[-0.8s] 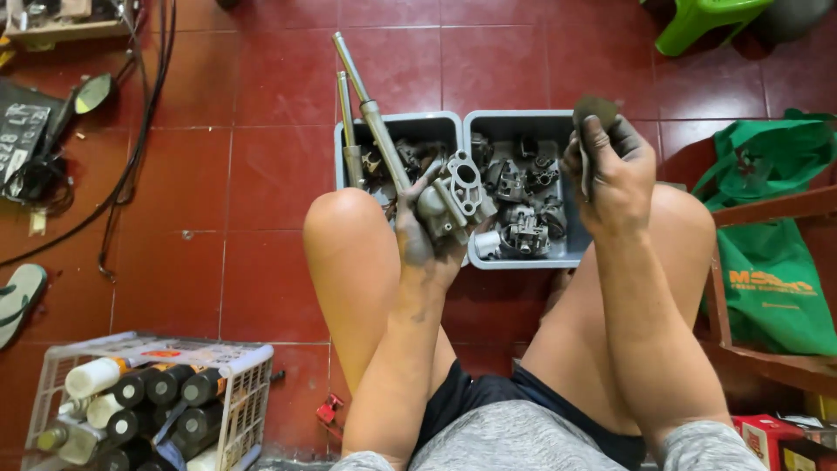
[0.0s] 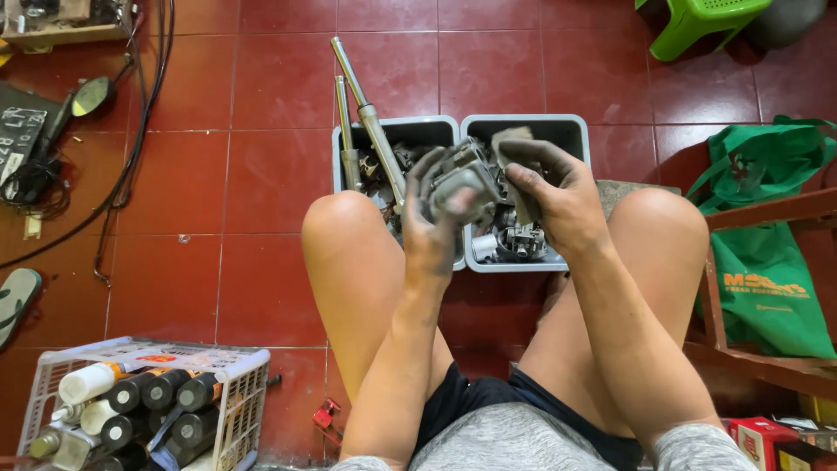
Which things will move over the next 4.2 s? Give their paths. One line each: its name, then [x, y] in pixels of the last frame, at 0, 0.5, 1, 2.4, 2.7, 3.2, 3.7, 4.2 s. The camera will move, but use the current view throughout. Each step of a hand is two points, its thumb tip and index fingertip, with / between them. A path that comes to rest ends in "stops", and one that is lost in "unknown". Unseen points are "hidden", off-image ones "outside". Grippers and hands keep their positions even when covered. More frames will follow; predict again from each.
gray metal carburetor: [462, 187] [463, 193] [476, 184] [451, 192] [448, 194] [458, 196] [446, 202] [455, 209]
gray piece of sandpaper: [515, 164] [504, 173] [508, 148] [484, 191] [481, 181] [492, 169] [474, 172] hidden
left hand: [459, 189]/[449, 150] [433, 182]/[445, 176] [507, 222]/[435, 161] [437, 175]/[457, 169] [427, 184]/[446, 177] [446, 186]/[456, 180] [432, 188]/[450, 182] [432, 195]/[445, 194]
right hand: [504, 165]/[505, 148] [499, 175]/[498, 151] [507, 165]/[505, 145] [456, 214]/[455, 187] [457, 204]/[459, 192] [473, 167]/[475, 168] [459, 163]/[472, 148] [467, 182]/[458, 141]

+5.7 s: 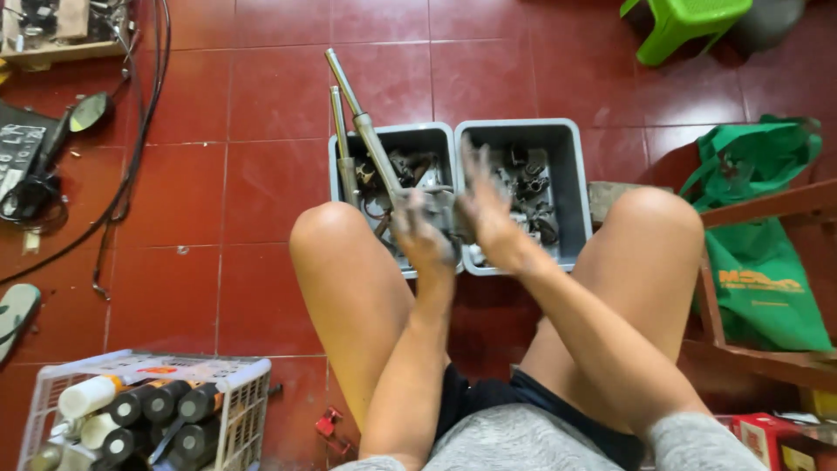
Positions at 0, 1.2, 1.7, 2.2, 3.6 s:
gray metal carburetor: [437, 212] [445, 208] [430, 205] [428, 212] [417, 197]
gray piece of sandpaper: [463, 216] [468, 209] [454, 211] [452, 219] [523, 159]
left hand: [415, 202]/[428, 197] [426, 199]/[439, 193] [410, 197]/[424, 193] [433, 191]/[431, 185] [378, 174]/[397, 188]
right hand: [450, 199]/[463, 152] [469, 181]/[472, 138] [460, 197]/[457, 159] [446, 189]/[456, 144] [556, 143]/[523, 117]

